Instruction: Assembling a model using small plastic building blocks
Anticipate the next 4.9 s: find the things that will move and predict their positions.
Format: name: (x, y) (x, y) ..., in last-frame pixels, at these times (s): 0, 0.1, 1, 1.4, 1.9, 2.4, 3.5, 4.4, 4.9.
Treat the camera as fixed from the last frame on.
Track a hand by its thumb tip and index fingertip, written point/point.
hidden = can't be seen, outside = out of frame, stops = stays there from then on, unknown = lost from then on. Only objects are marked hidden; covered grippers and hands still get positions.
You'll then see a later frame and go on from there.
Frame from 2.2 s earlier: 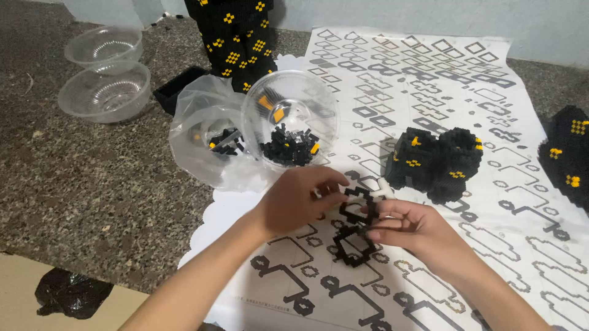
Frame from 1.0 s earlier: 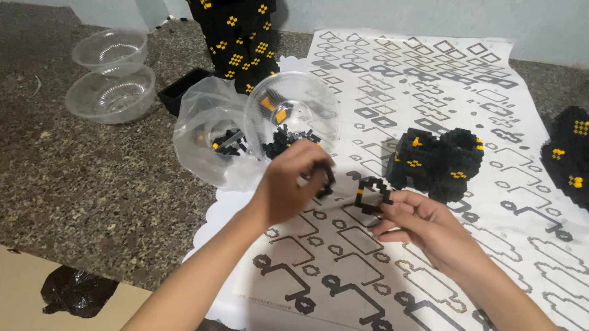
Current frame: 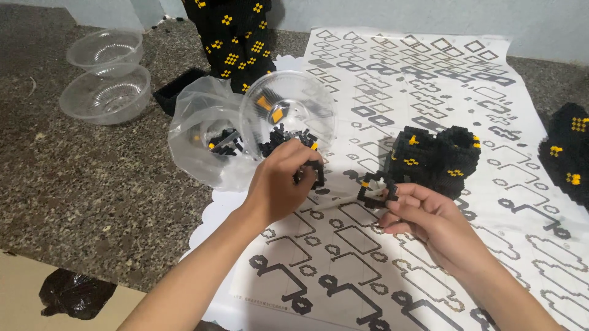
black block ring with yellow brick: (376, 189) (376, 190) (373, 191) (373, 191) (372, 194) (368, 196) (366, 201) (366, 202) (361, 208)
black block ring: (312, 175) (313, 178) (316, 172) (306, 166) (314, 180) (320, 181) (313, 176) (328, 179) (330, 186)
left hand: (303, 167)/(316, 166) (308, 172)/(324, 170) (311, 168)/(326, 153) (310, 163)/(318, 156) (319, 182)/(330, 163) (324, 192)/(340, 170) (322, 190)/(331, 170) (333, 191)/(347, 159) (337, 211)/(347, 165)
right hand: (392, 204)/(391, 198) (393, 206)/(389, 196) (391, 207)/(387, 198) (390, 207)/(387, 198) (388, 210)/(379, 201) (385, 210)/(376, 202) (383, 214)/(375, 205) (381, 217)/(369, 207) (377, 222)/(366, 204)

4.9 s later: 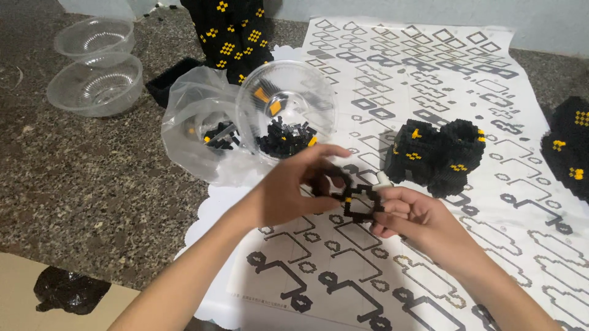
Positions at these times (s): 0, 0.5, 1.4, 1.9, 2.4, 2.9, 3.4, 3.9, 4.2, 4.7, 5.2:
black block ring with yellow brick: (362, 203) (361, 201) (360, 199) (362, 199) (364, 201) (373, 203) (398, 204) (427, 214) stops
black block ring: (330, 181) (345, 186) (358, 195) (361, 197) (364, 198) (373, 201) (398, 202) (427, 213) stops
left hand: (338, 207)/(348, 158) (346, 205)/(358, 165) (355, 228)/(368, 176) (358, 228)/(369, 175) (359, 229)/(369, 181) (351, 196)/(355, 168) (281, 124)/(282, 114) (279, 126)/(281, 115) (279, 126)/(281, 116) (278, 160)/(297, 146) (285, 164)/(309, 154)
right hand: (378, 217)/(367, 198) (380, 217)/(370, 197) (379, 212)/(375, 194) (381, 212)/(375, 191) (381, 213)/(372, 193) (389, 212)/(381, 199) (413, 214)/(400, 189) (452, 212)/(420, 197) (453, 215)/(421, 197) (435, 197)/(439, 195) (429, 192)/(427, 192)

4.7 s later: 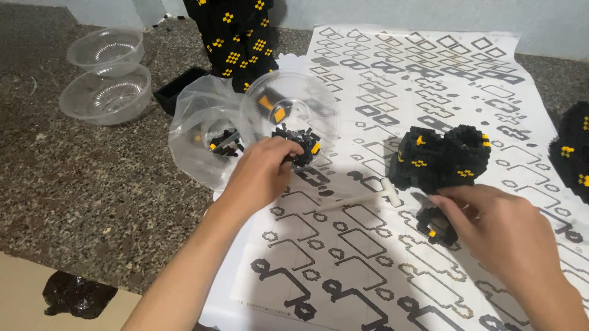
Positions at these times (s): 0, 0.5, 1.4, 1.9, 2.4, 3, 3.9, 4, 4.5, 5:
small black brick: hidden hidden hidden hidden (300, 147) (377, 232) (378, 224) (379, 223) (378, 225) (383, 216)
left hand: (282, 166)/(301, 153) (288, 171)/(313, 161) (298, 173)/(317, 157) (310, 168)/(322, 158) (305, 154)/(306, 144) (379, 236)/(381, 232) (284, 154)/(300, 147) (277, 163)/(306, 143) (292, 160)/(304, 154) (308, 148)/(313, 142)
right hand: (440, 204)/(444, 202) (434, 199)/(431, 199) (422, 203)/(421, 204) (417, 207)/(415, 203) (407, 211)/(398, 208) (376, 232)/(370, 229) (387, 226)/(371, 213) (385, 225)/(372, 214) (384, 227)/(370, 217) (391, 217)/(376, 212)

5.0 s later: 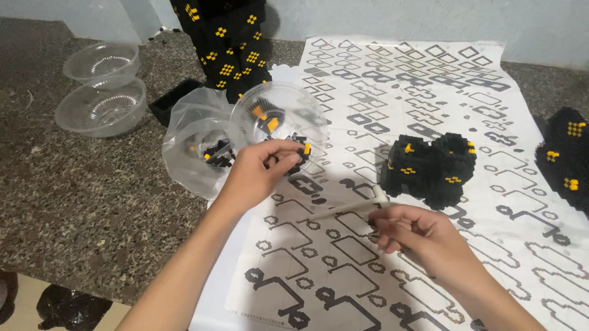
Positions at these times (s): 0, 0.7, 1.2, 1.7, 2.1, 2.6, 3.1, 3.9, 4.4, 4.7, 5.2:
small black brick: (301, 154) (314, 167) (346, 201) (362, 215) (368, 213) (367, 211) (367, 212) (367, 212) (367, 212) (367, 212) (364, 217)
left hand: (298, 157)/(304, 151) (305, 162)/(319, 166) (340, 197)/(352, 198) (354, 209)/(368, 209) (358, 212)/(371, 209) (356, 212)/(370, 208) (356, 212)/(372, 205) (357, 213)/(373, 204) (358, 214)/(372, 205) (358, 213)/(370, 207) (356, 218)/(370, 212)
right hand: (380, 224)/(367, 219) (383, 219)/(370, 217) (378, 227)/(370, 218) (382, 223)/(370, 208) stops

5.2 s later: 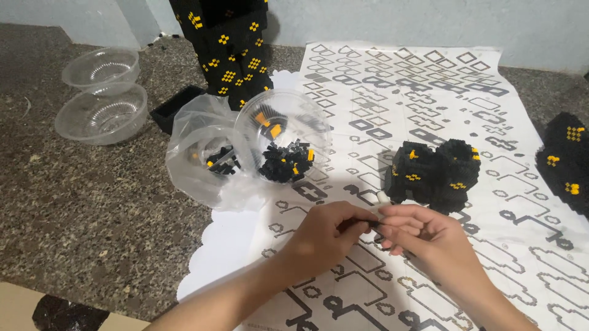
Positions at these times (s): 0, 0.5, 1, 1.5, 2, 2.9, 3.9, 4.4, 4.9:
small white plastic hammer: (382, 199) (375, 214) (368, 220) (370, 215) (364, 213) (375, 214) (308, 153) (318, 174) (351, 200)
small black brick: (375, 224) (366, 235) (366, 238) (370, 229) (363, 226) (365, 230) stops
small black brick: (371, 223) (360, 233) (358, 238) (366, 224) (357, 223) (358, 227) stops
left hand: (363, 225)/(377, 219) (357, 223)/(356, 215) (353, 220)/(356, 220) (348, 215)/(350, 216) (345, 212)/(347, 212) (351, 217)/(361, 208) (300, 162)/(304, 150) (312, 181)/(316, 179) (341, 205)/(342, 213)
right hand: (385, 231)/(376, 212) (376, 241)/(380, 248) (377, 241)/(392, 240) (393, 239)/(378, 226) (377, 239)/(376, 215) (379, 238)/(380, 218) (379, 240)/(377, 221) stops

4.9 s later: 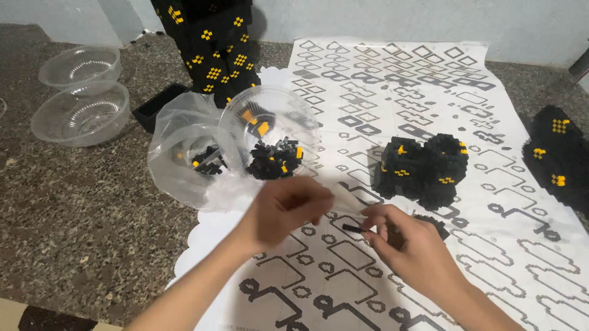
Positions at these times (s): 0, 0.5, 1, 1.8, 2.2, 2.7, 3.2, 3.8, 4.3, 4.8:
small white plastic hammer: (337, 198) (353, 214) (347, 227) (345, 220) (348, 221) (329, 198) (351, 200) stops
small black brick: (348, 227) (345, 230) (346, 231) (346, 233) (345, 232) (339, 227) (345, 223) (363, 230) (354, 232) (357, 233)
left hand: (329, 203)/(330, 211) (348, 219)/(355, 214) (352, 229)/(349, 232) (334, 226)/(338, 223) (340, 224)/(344, 218) (325, 202)/(328, 193) (342, 231)/(352, 216) (363, 256)/(350, 245) (362, 244)/(342, 240) (357, 236)/(353, 229)
right hand: (365, 236)/(363, 220) (365, 234)/(366, 218) (366, 237)/(364, 216) (371, 236)/(362, 217) (378, 237)/(361, 215) (361, 243)/(354, 220) (367, 236)/(361, 215) (372, 234)/(362, 216) (367, 244)/(353, 225) (373, 246)/(364, 213)

